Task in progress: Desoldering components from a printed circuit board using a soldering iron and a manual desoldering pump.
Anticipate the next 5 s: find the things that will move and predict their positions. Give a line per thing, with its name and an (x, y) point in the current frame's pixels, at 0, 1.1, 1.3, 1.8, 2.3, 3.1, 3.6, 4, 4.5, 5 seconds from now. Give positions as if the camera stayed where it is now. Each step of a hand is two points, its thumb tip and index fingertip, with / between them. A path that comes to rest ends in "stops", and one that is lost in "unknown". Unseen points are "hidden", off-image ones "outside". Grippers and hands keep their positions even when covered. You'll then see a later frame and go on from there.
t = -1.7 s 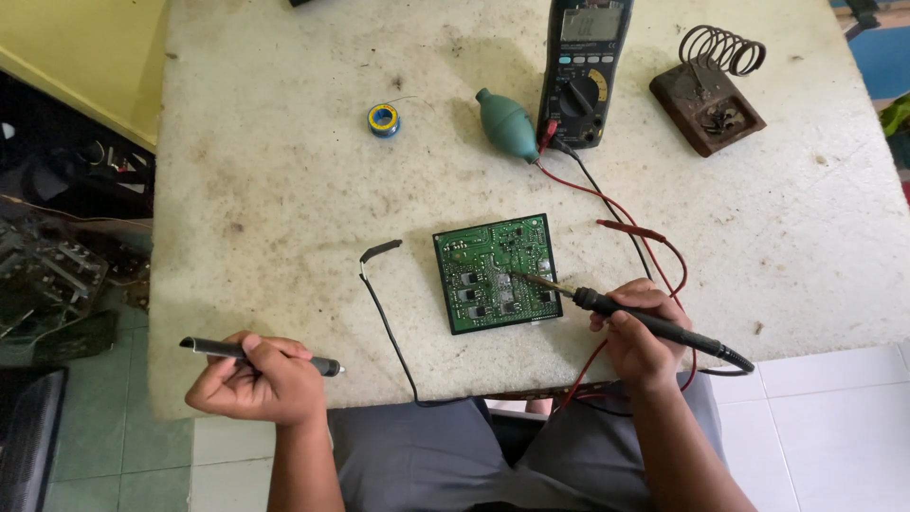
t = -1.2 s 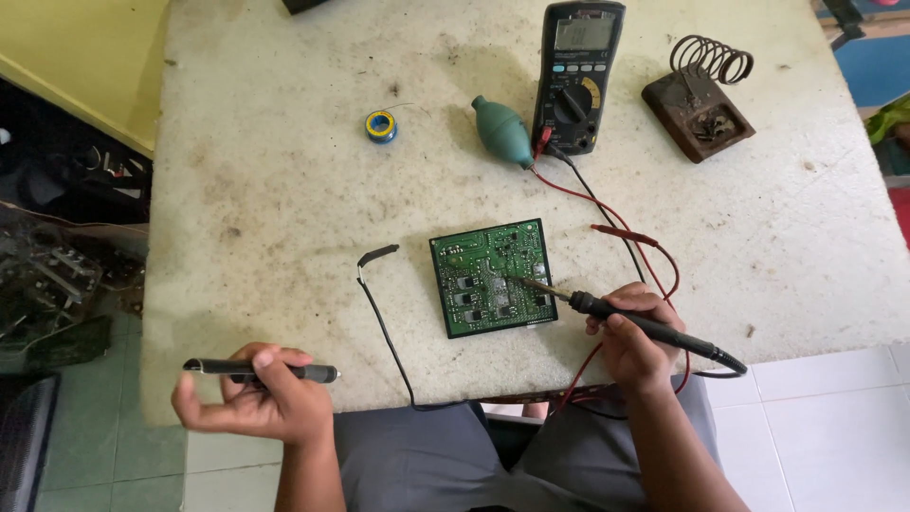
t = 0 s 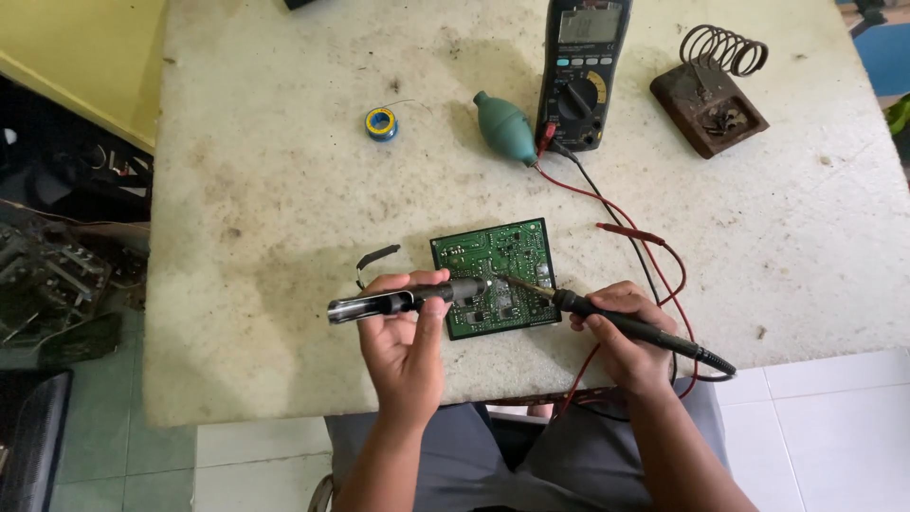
black desoldering pump: (412, 297) (423, 284) (423, 284) (257, 366) (224, 366) (279, 325) (276, 336) (268, 352) (254, 368) (250, 375)
left hand: (432, 303)/(407, 283) (440, 286)/(415, 271) (440, 285)/(417, 272) (268, 370)/(252, 344) (209, 353)/(90, 397) (271, 310)/(192, 311) (248, 323)/(245, 338) (267, 347)/(223, 341) (262, 362)/(240, 344) (262, 382)/(242, 354)
right hand: (586, 319)/(594, 305) (584, 319)/(593, 303) (584, 320)/(593, 304) (593, 318)/(598, 308) (595, 316)/(598, 304) (597, 320)/(602, 306) (597, 320)/(603, 306) (606, 321)/(608, 303) (590, 309)/(597, 302) (585, 311)/(591, 305)

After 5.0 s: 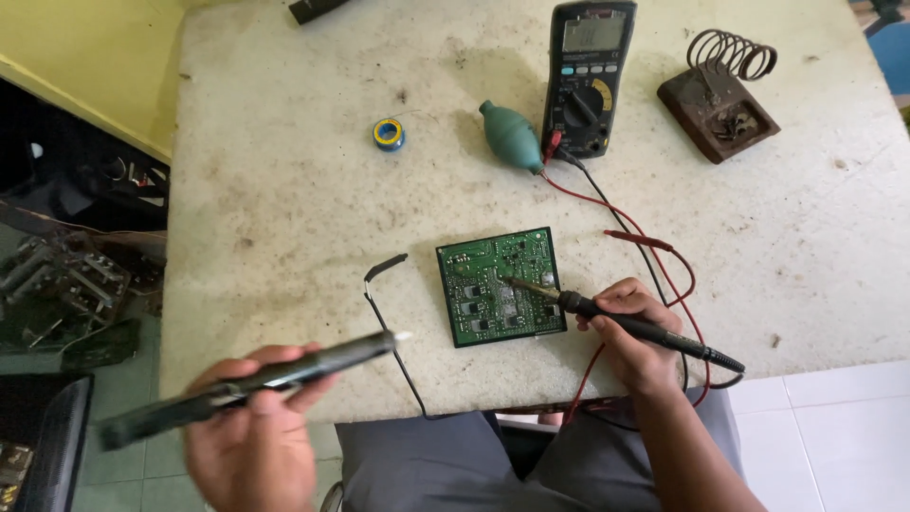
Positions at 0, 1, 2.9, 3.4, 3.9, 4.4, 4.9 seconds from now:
black soldering iron: (623, 321) (623, 323) (633, 320) (672, 343) (880, 206) (851, 117) (804, 102)
black desoldering pump: (263, 385) (425, 296) (399, 492) (259, 375) (273, 367) (276, 370) (274, 377)
left hand: (275, 393)/(256, 365) (444, 298)/(429, 283) outside (231, 385)/(272, 372) (284, 347)/(288, 362) (286, 348)/(295, 364) (286, 353)/(293, 372)
right hand: (595, 321)/(601, 314) (594, 321)/(600, 312) (609, 316)/(613, 303) (689, 349)/(678, 331) (875, 188)/(897, 205) (829, 92)/(847, 100) (791, 80)/(805, 85)

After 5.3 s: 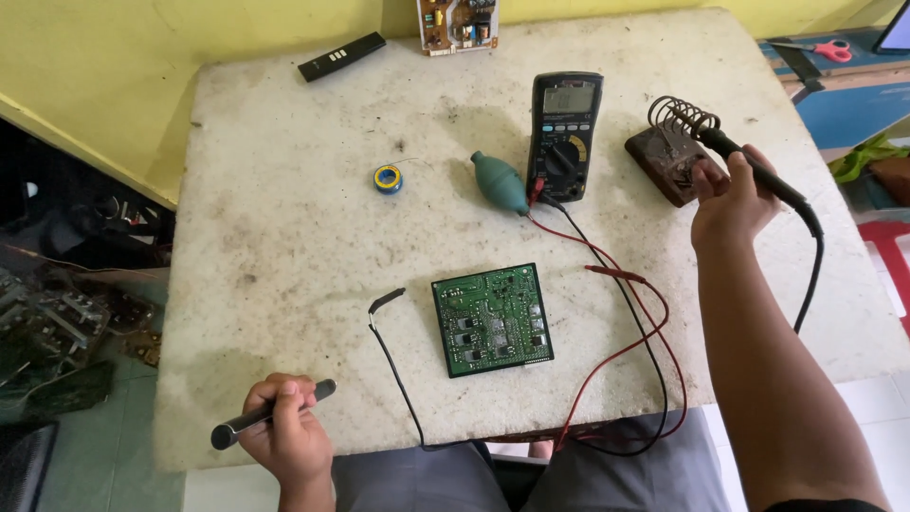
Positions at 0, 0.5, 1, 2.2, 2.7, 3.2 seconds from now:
black desoldering pump: (277, 410) (245, 421) (504, 223) (456, 226) stops
red multimeter probe: (614, 273) (614, 273) (614, 273) (614, 273) (614, 273) (643, 286)
left hand: (288, 387)/(295, 403) (252, 408)/(239, 411) (489, 233)/(511, 226) (465, 366)/(461, 338) (428, 328)/(370, 319) (385, 299)/(386, 293)
right hand: (734, 155)/(746, 151) (707, 207)/(713, 196) (696, 235)/(701, 232) (752, 277)/(756, 280) (596, 318)/(622, 295) (635, 282)/(631, 278)

